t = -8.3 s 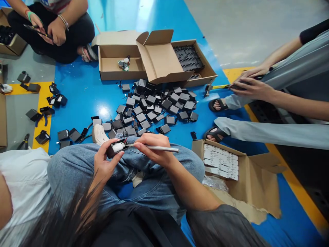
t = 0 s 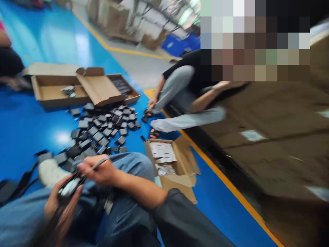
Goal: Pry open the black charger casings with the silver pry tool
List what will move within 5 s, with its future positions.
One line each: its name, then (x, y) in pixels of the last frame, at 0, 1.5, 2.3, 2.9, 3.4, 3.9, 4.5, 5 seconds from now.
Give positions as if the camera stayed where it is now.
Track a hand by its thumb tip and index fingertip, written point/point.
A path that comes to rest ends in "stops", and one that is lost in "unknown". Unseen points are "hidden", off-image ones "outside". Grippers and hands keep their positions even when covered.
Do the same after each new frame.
silver pry tool: (94, 167) (103, 172) (101, 176) (112, 177) (110, 181) (107, 180) (104, 174) (103, 171)
black charger casing with white insides: (70, 188) (75, 190) (72, 191) (77, 193) (76, 191) (74, 192) (73, 193) (72, 194)
left hand: (82, 186)/(72, 179) (85, 188)/(76, 180) (82, 187)/(73, 180) (88, 190)/(79, 181) stops
right hand: (74, 170)/(90, 175) (83, 169)/(90, 181) (79, 171)/(88, 183) (90, 174)/(95, 186) (88, 177)/(93, 188) (86, 176)/(93, 188) (83, 172)/(91, 184) (81, 170)/(89, 183)

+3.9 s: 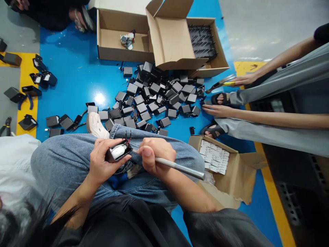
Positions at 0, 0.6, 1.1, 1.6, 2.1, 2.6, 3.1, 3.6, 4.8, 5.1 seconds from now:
silver pry tool: (167, 163) (162, 154) (160, 149) (157, 147) (154, 145) (153, 139) (166, 136) (164, 150) (153, 152) (154, 149)
black charger casing with white insides: (119, 151) (117, 151) (117, 152) (117, 152) (117, 152) (119, 153) (117, 152) (111, 146) (113, 146) (114, 148)
left hand: (130, 154)/(122, 141) (128, 153)/(121, 141) (129, 155)/(121, 142) (128, 153)/(121, 142) (129, 153)/(122, 142) (130, 155)/(124, 144) (128, 155)/(120, 143) (120, 146)/(113, 136) (122, 148)/(116, 138) (124, 150)/(118, 139)
right hand: (143, 147)/(141, 159) (139, 140)/(139, 153) (136, 137)/(136, 151) (133, 135)/(134, 149) (131, 134)/(134, 149) (131, 131)/(138, 147) (154, 128)/(144, 144) (136, 140)/(137, 148) (126, 144)/(130, 150) (127, 143)/(133, 150)

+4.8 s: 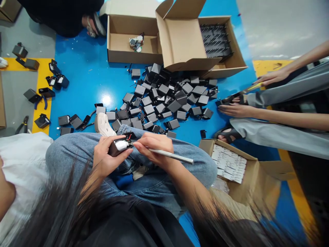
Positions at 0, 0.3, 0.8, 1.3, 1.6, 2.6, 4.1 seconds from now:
silver pry tool: (161, 152) (163, 150) (165, 147) (172, 144) (176, 147) (169, 132) (178, 146)
black charger casing with white insides: (120, 145) (122, 147) (124, 151) (126, 152) (128, 153) (136, 152) (135, 150)
left hand: (129, 148)/(123, 137) (131, 150)/(125, 139) (133, 154)/(129, 142) (135, 158)/(131, 144) (136, 161)/(133, 145) (145, 154)/(138, 145) (144, 153)/(137, 143)
right hand: (134, 143)/(138, 150) (135, 142)/(141, 150) (137, 142)/(142, 150) (142, 140)/(150, 150) (146, 142)/(154, 153) (173, 124)/(157, 136) (192, 140)/(168, 152)

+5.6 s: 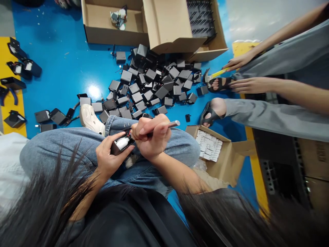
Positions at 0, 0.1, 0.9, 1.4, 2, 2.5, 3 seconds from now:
silver pry tool: (155, 129) (156, 129) (217, 124) (292, 119) (176, 102) (167, 93) (169, 93)
black charger casing with white insides: (122, 143) (122, 144) (123, 142) (124, 141) (28, 81) (10, 44) hidden

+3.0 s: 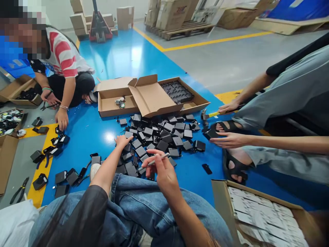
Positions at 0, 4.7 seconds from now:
left hand: (131, 138)/(127, 137) (173, 167)/(172, 160)
right hand: (156, 153)/(147, 152) (117, 194)/(117, 185)

